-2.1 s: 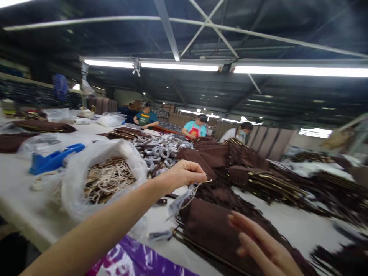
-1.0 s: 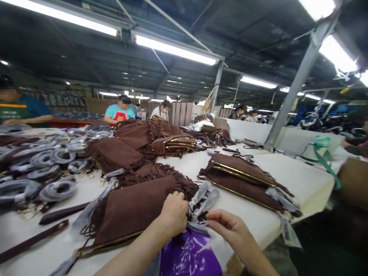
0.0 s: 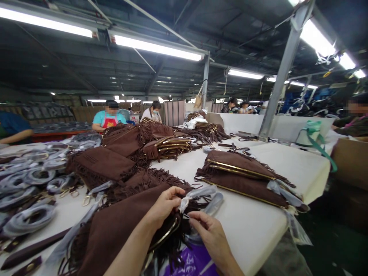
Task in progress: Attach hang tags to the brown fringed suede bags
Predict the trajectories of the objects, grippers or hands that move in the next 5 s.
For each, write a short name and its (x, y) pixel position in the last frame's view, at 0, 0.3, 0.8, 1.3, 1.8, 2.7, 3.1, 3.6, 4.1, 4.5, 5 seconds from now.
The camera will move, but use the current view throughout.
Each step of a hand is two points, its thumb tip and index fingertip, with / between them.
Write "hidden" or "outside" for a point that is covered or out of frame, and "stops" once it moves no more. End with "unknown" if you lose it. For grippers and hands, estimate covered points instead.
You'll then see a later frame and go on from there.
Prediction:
kraft hang tag with white string: hidden hidden (209, 258) (208, 259) (209, 259) (201, 262) (199, 261) (199, 263) (174, 239) (176, 238) (176, 234)
left hand: (182, 204)/(185, 197) (177, 209)/(184, 204) (179, 204)/(179, 202) (176, 206)/(183, 206) (176, 206)/(184, 206) (176, 208)/(184, 207) (178, 206)/(184, 206) (178, 206)/(183, 206) (176, 208)/(183, 202) (177, 206)/(179, 205) (176, 204)/(180, 204)
right hand: (188, 218)/(186, 219) (188, 208)/(189, 217) (183, 209)/(181, 209) (186, 208)/(185, 215) (185, 210)/(184, 217) (185, 207)/(183, 214) (185, 207)/(183, 214) (185, 208)/(185, 215) (185, 203)/(185, 209) stops

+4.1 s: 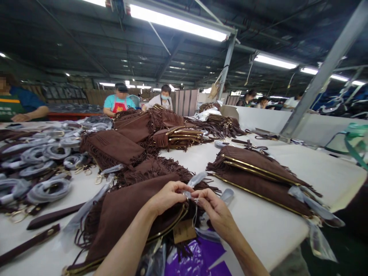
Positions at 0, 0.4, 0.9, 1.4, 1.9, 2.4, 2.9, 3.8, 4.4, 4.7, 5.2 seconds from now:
kraft hang tag with white string: (185, 231) (185, 229) (186, 225) (186, 226) (186, 227) (186, 229) (187, 229) (195, 229) (195, 233) stops
left hand: (187, 201)/(195, 195) (188, 198)/(190, 198) (187, 196)/(191, 196) (188, 197)/(189, 194) (184, 203)/(189, 200) (186, 201)/(187, 210) (180, 190)/(178, 194) (190, 201)/(189, 209) (187, 208)/(186, 213) (187, 203)/(185, 208) (190, 204)/(194, 209)
right hand: (198, 197)/(197, 203) (198, 198)/(197, 204) (196, 197)/(195, 205) (193, 197)/(194, 206) (192, 202)/(190, 208) (190, 203)/(190, 211) (193, 198)/(192, 202) (190, 194)/(190, 201) (196, 210)/(191, 212) (191, 205)/(192, 214) (193, 201)/(196, 212)

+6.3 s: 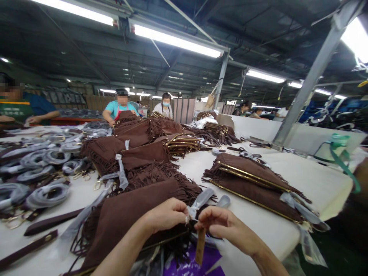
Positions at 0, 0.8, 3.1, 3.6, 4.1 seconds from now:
kraft hang tag with white string: (200, 245) (193, 207) hidden hidden hidden
coiled plastic-wrapped strap with gold clasps: (48, 195) (48, 195) (50, 203) (65, 228) (72, 219)
left hand: (184, 221)/(186, 223) (175, 203)/(180, 200) (23, 270)/(39, 267) outside/(3, 253) outside/(13, 253)
right hand: (207, 231)/(200, 221) (197, 210)/(189, 210) (44, 213)/(46, 209) (60, 240)/(49, 246) outside

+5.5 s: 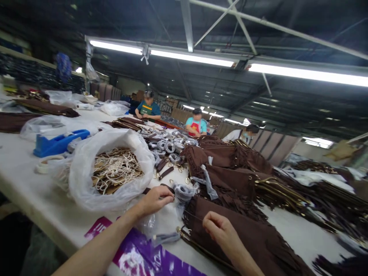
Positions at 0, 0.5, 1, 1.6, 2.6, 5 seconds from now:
brown fringed suede bag: (236, 234) (236, 234) (236, 234) (240, 237) (225, 228) (234, 229)
coiled plastic-wrapped strap with gold clasps: (184, 192) (184, 192) (184, 192) (184, 192) (184, 192) (220, 202)
left hand: (172, 198)/(175, 200) (194, 236)/(191, 246) outside (254, 240)/(254, 245) (262, 248)/(270, 244) (216, 196)/(229, 188)
right hand: (205, 219)/(208, 227) (258, 268)/(249, 265) unknown

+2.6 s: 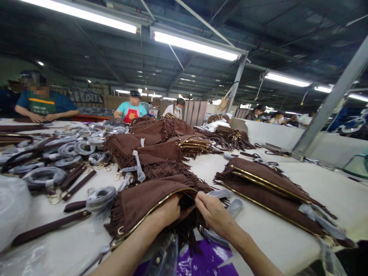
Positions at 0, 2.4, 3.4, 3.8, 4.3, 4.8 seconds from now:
coiled plastic-wrapped strap with gold clasps: (101, 199) (135, 190) (167, 206) (171, 209) (174, 212) (154, 203)
left hand: (179, 203)/(186, 193) (130, 186)/(145, 170) (169, 188)/(176, 188) (173, 189)/(179, 188) (179, 196)/(183, 201) (178, 189)/(181, 195)
right hand: (197, 198)/(200, 210) (183, 209)/(183, 215) (180, 206)/(181, 213) (181, 204)/(180, 211) (181, 201)/(180, 209) (194, 208)/(190, 209)

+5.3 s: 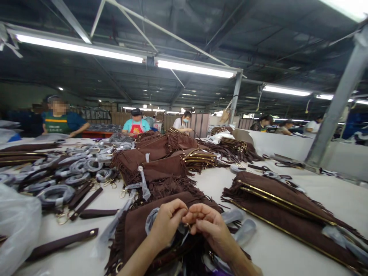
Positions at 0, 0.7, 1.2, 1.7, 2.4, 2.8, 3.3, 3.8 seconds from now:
brown fringed suede bag: (158, 226) (158, 226) (158, 226) (158, 226) (164, 229) (172, 226) (161, 228) (147, 233)
coiled plastic-wrapped strap with gold clasps: (158, 224) (158, 226) (157, 227) (158, 229) (164, 228) outside (156, 242) hidden
left hand: (185, 210)/(188, 218) (188, 218)/(194, 223) (188, 218)/(191, 223) (187, 218)/(190, 226) (134, 253)/(139, 246) (139, 229)/(141, 239) (130, 236)/(129, 249) (112, 257)/(119, 263)
right hand: (194, 223)/(191, 213) (195, 215)/(194, 219) (195, 216)/(194, 219) (193, 219)/(193, 225) (170, 243)/(166, 246) outside (171, 254)/(163, 254) (161, 234)/(151, 227)

